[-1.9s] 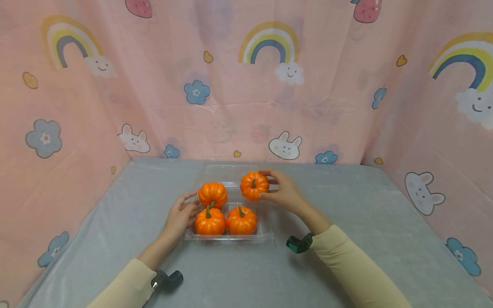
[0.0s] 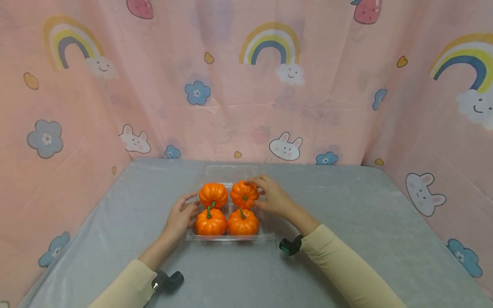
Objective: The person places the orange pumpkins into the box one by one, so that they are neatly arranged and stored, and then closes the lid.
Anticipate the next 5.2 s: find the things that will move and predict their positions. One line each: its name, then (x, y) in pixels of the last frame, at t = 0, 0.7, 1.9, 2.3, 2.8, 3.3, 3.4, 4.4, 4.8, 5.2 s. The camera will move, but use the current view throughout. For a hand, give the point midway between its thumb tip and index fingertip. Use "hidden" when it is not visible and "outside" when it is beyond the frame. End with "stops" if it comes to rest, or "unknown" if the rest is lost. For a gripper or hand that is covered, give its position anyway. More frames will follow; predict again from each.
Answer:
clear plastic clamshell box: (230, 204) (230, 204) (230, 204) (230, 204) (230, 204) (230, 203) (230, 202) (231, 193) (231, 192) (231, 197)
right hand: (256, 192) (257, 194) (271, 178) (270, 180) (270, 179) (270, 178) (270, 178) (274, 176) (275, 173) (279, 176)

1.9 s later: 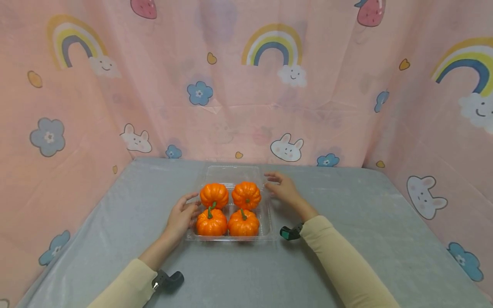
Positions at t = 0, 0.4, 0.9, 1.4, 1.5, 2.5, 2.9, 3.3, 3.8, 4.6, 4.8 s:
clear plastic clamshell box: (231, 205) (231, 205) (231, 205) (231, 204) (231, 203) (232, 193) (232, 193) (232, 197) (232, 209) stops
left hand: (205, 199) (205, 199) (205, 199) (205, 199) (205, 198) (205, 198) (205, 199) (203, 198) (195, 196) (198, 208) (198, 212)
right hand: (272, 179) (271, 181) (271, 180) (271, 179) (271, 179) (275, 176) (276, 174) (281, 177) (283, 186) (280, 209) (280, 214)

